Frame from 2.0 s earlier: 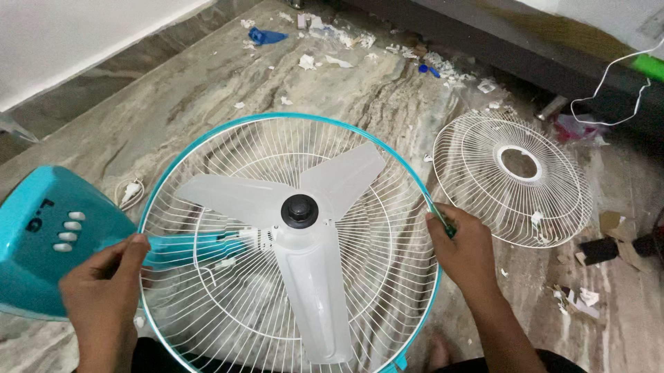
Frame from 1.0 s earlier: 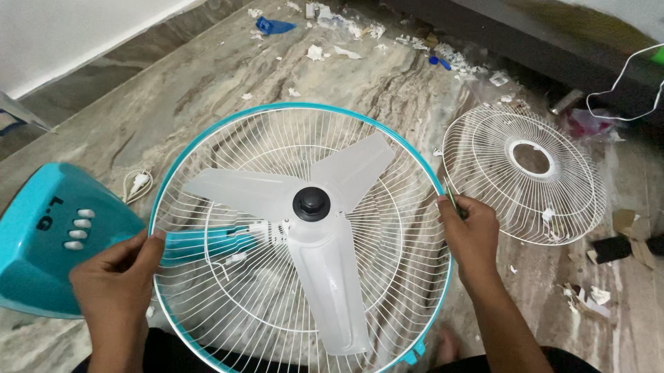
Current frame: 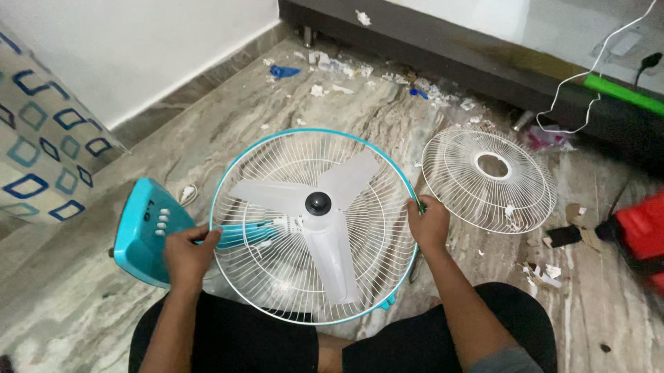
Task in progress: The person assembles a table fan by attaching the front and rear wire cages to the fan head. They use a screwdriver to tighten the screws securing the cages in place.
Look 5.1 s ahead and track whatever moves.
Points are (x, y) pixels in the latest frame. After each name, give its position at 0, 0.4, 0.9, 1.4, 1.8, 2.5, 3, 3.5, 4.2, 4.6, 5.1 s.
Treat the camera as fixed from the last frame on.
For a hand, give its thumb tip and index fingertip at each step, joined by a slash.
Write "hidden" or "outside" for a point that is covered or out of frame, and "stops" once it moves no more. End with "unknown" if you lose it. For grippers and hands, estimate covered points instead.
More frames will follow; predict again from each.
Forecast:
teal plastic cage rim ring: (315, 225) (302, 225) (308, 219) (320, 224) (318, 224) (314, 223) (309, 222) (310, 221) (310, 216) (308, 215) (308, 209)
green-handled screwdriver: (418, 203) (406, 197) (404, 180) stops
left hand: (218, 231)/(211, 227) (208, 233)/(198, 223) (207, 211)/(201, 209) (261, 145)/(254, 133) (291, 135)/(288, 140) (291, 135)/(285, 138) (242, 162)/(239, 164) (219, 179)/(224, 180) (208, 237)/(210, 224) (213, 249)/(210, 225) (228, 269)/(217, 249)
right hand: (409, 199)/(414, 203) (400, 201)/(406, 197) (395, 179)/(400, 183) (398, 180)/(403, 190) (396, 180)/(399, 190) (395, 180)/(400, 194) (396, 181)/(400, 194) (394, 182)/(401, 194) (394, 180)/(402, 193) (393, 182)/(401, 192) (393, 180)/(404, 197)

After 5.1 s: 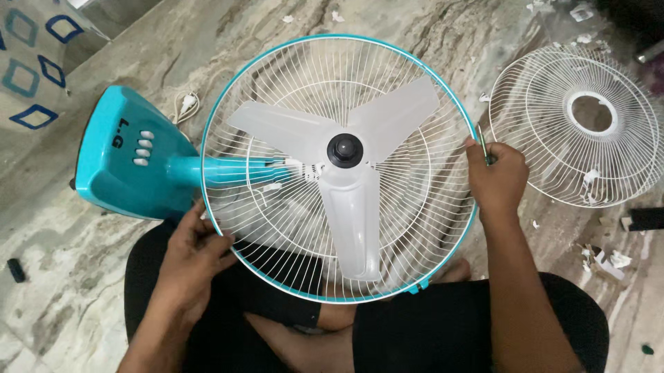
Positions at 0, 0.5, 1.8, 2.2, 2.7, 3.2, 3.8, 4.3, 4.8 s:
teal table fan with white blades and wire cage: (311, 169) (313, 167) (311, 165) (313, 170) (313, 169) (313, 171) (313, 182) (308, 181) (314, 183)
teal plastic cage rim ring: (340, 168) (340, 166) (335, 166) (338, 170) (337, 169) (338, 172) (336, 188) (332, 186) (345, 184)
green-handled screwdriver: (486, 150) (488, 157) (441, 284) (439, 285) (437, 291) (420, 305) (423, 318) (424, 330) (310, 331)
left hand: (229, 235)/(220, 203) (265, 270)/(250, 256) (273, 283)/(244, 253) (277, 284)/(245, 253) (286, 288)/(257, 268) (289, 289)/(260, 268) (288, 299)/(251, 281) (289, 298)/(251, 278) (281, 310)/(254, 286)
right hand: (468, 142)/(477, 167) (469, 146)/(475, 169) (417, 280)/(417, 277) (411, 277)/(412, 280) (411, 281)/(408, 281) (390, 290)/(393, 287) (375, 303)/(387, 300) (383, 309)/(401, 316) (323, 327)/(330, 316)

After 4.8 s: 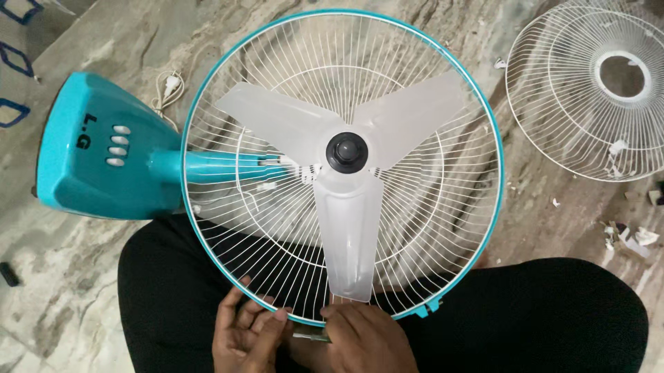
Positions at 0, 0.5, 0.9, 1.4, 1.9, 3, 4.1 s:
teal table fan with white blades and wire cage: (307, 169) (298, 174) (300, 172) (304, 179) (300, 183) (300, 186) (301, 178)
teal plastic cage rim ring: (342, 168) (334, 166) (336, 167) (340, 172) (336, 172) (339, 178) (332, 191)
green-handled screwdriver: (311, 336) (296, 345) (296, 344) (294, 327) (302, 311) (286, 328) hidden
left hand: (280, 310)/(249, 284) (279, 317)/(245, 288) (284, 321)/(246, 286) (278, 322)/(243, 290) (266, 318)/(240, 293) (204, 277)/(210, 282) (182, 219)/(174, 214)
right hand: (326, 329)/(332, 318) (300, 336)/(316, 330) (307, 338)/(319, 337) (295, 335)/(300, 326) (286, 328)/(310, 327) (287, 337)/(300, 335) (279, 308)/(301, 314)

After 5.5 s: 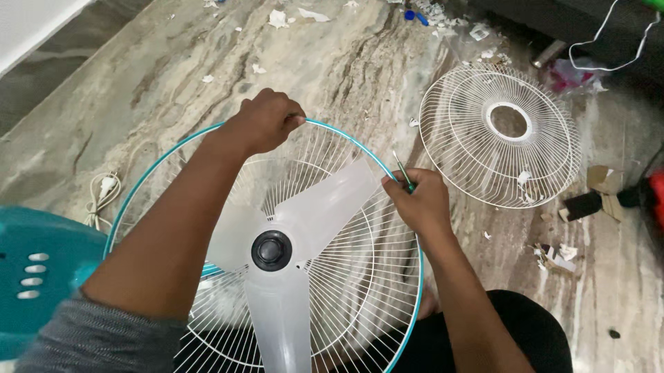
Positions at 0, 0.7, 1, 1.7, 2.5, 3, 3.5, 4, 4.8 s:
teal table fan with white blades and wire cage: (239, 267) (238, 284) (240, 289) (232, 279) (235, 270) (237, 253) (237, 259) (250, 262) (245, 264)
teal plastic cage rim ring: (265, 264) (268, 273) (268, 275) (255, 279) (253, 267) (256, 243) (251, 248) (253, 240) (253, 240)
green-handled screwdriver: (405, 176) (408, 169) (416, 171) (431, 227) (434, 298) (430, 265) (424, 323) (406, 350) (407, 367)
left hand: (299, 123)/(297, 123) (310, 132)/(307, 129) (309, 136)/(307, 130) (334, 158)/(334, 143) (401, 304)/(411, 277) (404, 285)/(411, 254) (407, 279)/(405, 247) (412, 292)/(406, 259) (404, 284)/(406, 256)
right hand: (383, 180)/(390, 183) (383, 178)/(393, 181) (382, 179)/(395, 184) (409, 237)/(412, 233) (410, 301)/(411, 298) (406, 279)/(416, 278) (397, 328)/(401, 323) (377, 358)/(380, 358) (393, 347)/(385, 361)

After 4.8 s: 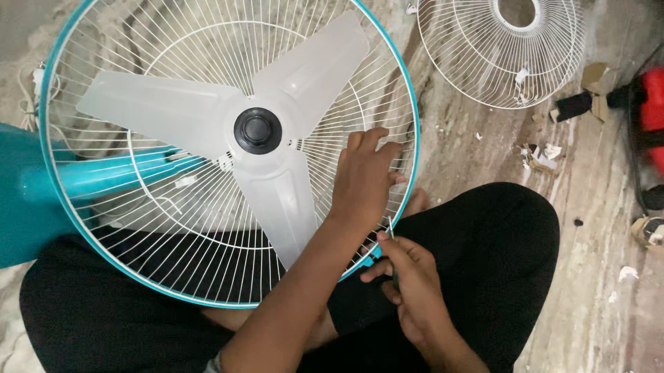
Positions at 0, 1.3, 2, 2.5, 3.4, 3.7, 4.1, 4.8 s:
teal table fan with white blades and wire cage: (223, 155) (197, 102) (197, 74) (191, 73) stops
teal plastic cage rim ring: (229, 130) (220, 91) (218, 62) (208, 57) stops
green-handled screwdriver: (394, 254) (398, 192) (362, 209) (358, 193) (357, 187) (357, 186) (359, 186) (361, 190)
left hand: (395, 179)/(400, 149) (377, 194)/(392, 162) (363, 172)/(398, 132) (362, 164)/(389, 131) stops
right hand: (381, 237)/(373, 250) (385, 181)/(382, 166) (351, 213)/(359, 205) (345, 198)/(358, 192) (345, 194)/(356, 183) (348, 190)/(354, 181) (355, 189)/(355, 177) (362, 185)/(353, 184)

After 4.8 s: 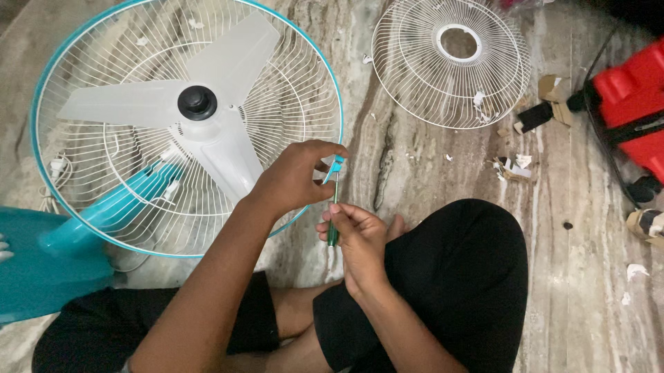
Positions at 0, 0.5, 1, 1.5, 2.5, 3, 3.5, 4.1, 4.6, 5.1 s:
right hand: (333, 207)/(327, 208) (330, 212)/(336, 197) (337, 208)/(331, 204) (325, 215)/(329, 204) (337, 207)/(327, 203) (330, 209)/(327, 201) (338, 211)/(332, 205) (329, 211)/(332, 201) (340, 207)/(335, 198) (348, 202)/(335, 197)

